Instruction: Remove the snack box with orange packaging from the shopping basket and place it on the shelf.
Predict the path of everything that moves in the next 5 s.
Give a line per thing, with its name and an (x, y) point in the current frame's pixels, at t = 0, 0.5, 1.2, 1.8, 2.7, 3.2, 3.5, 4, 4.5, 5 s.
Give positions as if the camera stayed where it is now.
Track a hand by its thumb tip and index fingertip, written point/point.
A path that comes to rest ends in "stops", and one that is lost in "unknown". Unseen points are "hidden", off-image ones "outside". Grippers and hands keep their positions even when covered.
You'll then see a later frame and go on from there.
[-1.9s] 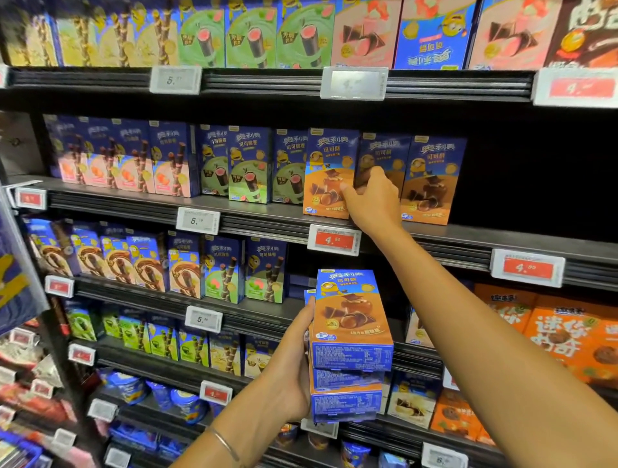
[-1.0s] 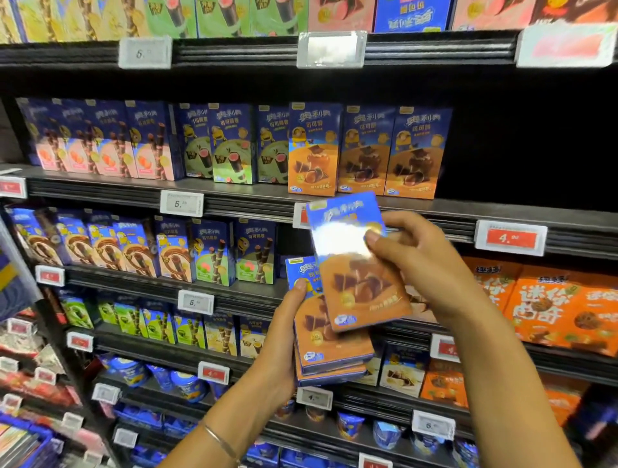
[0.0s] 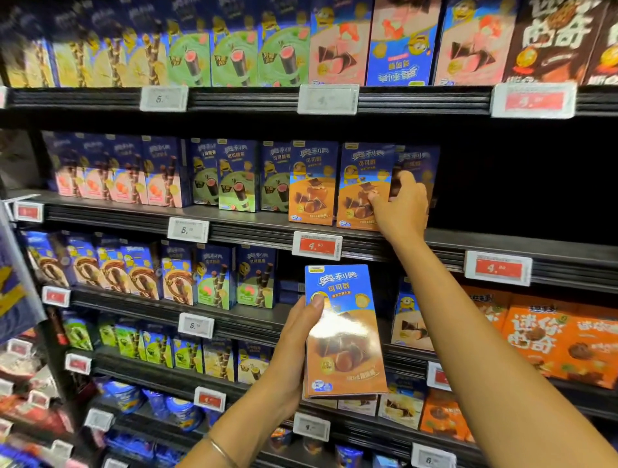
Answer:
orange and blue snack box: (343, 330) (329, 309) (331, 280) (435, 188) (412, 188) (439, 167) stops
orange and blue snack box: hidden hidden (281, 288) (314, 257) (324, 242) (346, 221) (390, 193) stops
orange and blue snack box: hidden hidden hidden hidden hidden hidden (312, 196) (312, 170) (335, 186) (336, 187)
left hand: (328, 302)/(341, 310) (310, 284)/(323, 282) (280, 246)/(279, 238) (287, 224)/(293, 220) (300, 207)/(305, 204) (313, 179)/(320, 185) (300, 187)/(289, 175) (300, 163)/(288, 155) (325, 174)/(313, 162) (343, 184)/(288, 158)
right hand: (372, 192)/(393, 175) (376, 191)/(386, 188) (341, 273)/(335, 254) (438, 187)/(458, 174) (418, 186)/(451, 181) (355, 217)/(367, 202) (400, 193)/(408, 186) (403, 188)/(425, 174) (400, 196)/(427, 180) (397, 195)/(447, 173)

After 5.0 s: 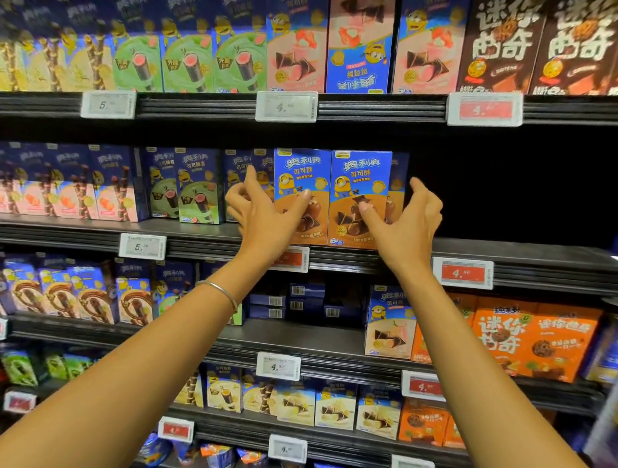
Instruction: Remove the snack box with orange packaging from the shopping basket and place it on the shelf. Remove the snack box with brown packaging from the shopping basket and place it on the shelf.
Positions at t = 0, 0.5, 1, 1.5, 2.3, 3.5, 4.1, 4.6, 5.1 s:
left hand: (308, 193)/(250, 168) (313, 203)/(251, 181) (313, 203)/(257, 184) (311, 199)/(250, 180) (211, 448)/(221, 441) outside outside outside outside
right hand: (362, 203)/(410, 180) (355, 202)/(384, 193) (352, 202)/(384, 192) (354, 199)/(388, 191) (332, 441)/(332, 434) outside outside outside outside

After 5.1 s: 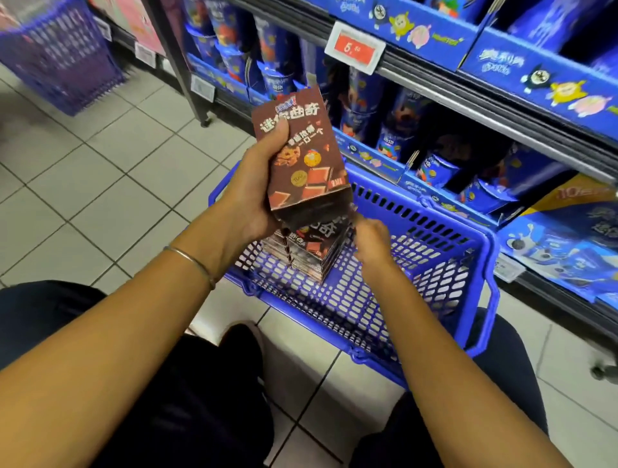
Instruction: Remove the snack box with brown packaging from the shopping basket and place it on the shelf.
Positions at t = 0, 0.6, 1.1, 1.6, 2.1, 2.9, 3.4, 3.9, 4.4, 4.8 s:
brown mini cookie box: (302, 154) (315, 166) (315, 167) (290, 159) (295, 177) hidden hidden (306, 215) (273, 163) (284, 151)
brown mini cookie box: (321, 237) (314, 242) (311, 248) (384, 192) (375, 138) hidden hidden (298, 131) (334, 147) (360, 143)
brown mini cookie box: hidden hidden hidden (347, 207) (320, 163) hidden hidden (309, 205) (285, 165) (310, 166)
brown mini cookie box: (314, 218) (321, 228) (322, 229) (296, 216) (281, 177) hidden hidden (304, 225) (261, 152) (271, 147)
brown mini cookie box: hidden hidden hidden (320, 249) (320, 249) (320, 248) (320, 247) (316, 232) (253, 150) hidden
left hand: (289, 130)/(316, 151) (307, 141)/(324, 162) (307, 139)/(323, 160) (287, 130)/(297, 153) (302, 125)/(320, 161) unknown
right hand: (350, 205)/(346, 229) (305, 237)/(319, 246) (323, 230)/(337, 242) (384, 216)/(383, 212) (381, 169)/(372, 167) unknown

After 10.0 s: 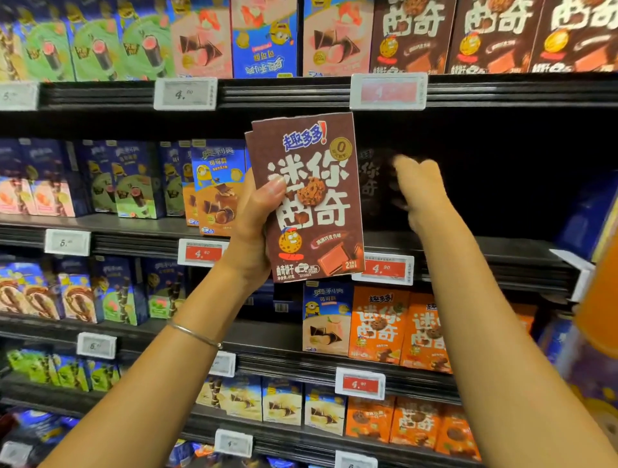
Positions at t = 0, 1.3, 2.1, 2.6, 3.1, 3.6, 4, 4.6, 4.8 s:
brown mini cookie box: hidden hidden hidden (325, 197) (339, 197) (461, 176) (454, 180) (448, 183) (448, 183)
brown mini cookie box: (309, 197) hidden hidden (409, 181) stops
brown mini cookie box: hidden hidden hidden hidden hidden (339, 189) (356, 184) (365, 191) (365, 193)

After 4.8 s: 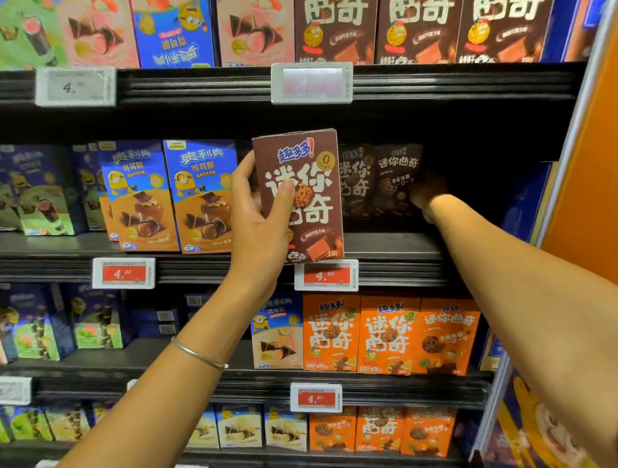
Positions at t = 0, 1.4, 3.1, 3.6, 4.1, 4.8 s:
brown mini cookie box: (299, 196) (324, 195) (307, 192) (307, 192) (300, 185) hidden
left hand: (284, 178)/(259, 154) (348, 200)/(340, 158) (339, 196)/(331, 137) (331, 194)/(330, 150) (371, 164)/(349, 150) (136, 426)/(163, 418)
right hand: (402, 185)/(406, 179) (346, 198)/(353, 197) (403, 173)/(407, 174) (404, 175)/(406, 175) (405, 124)/(416, 132) (259, 367)/(242, 367)

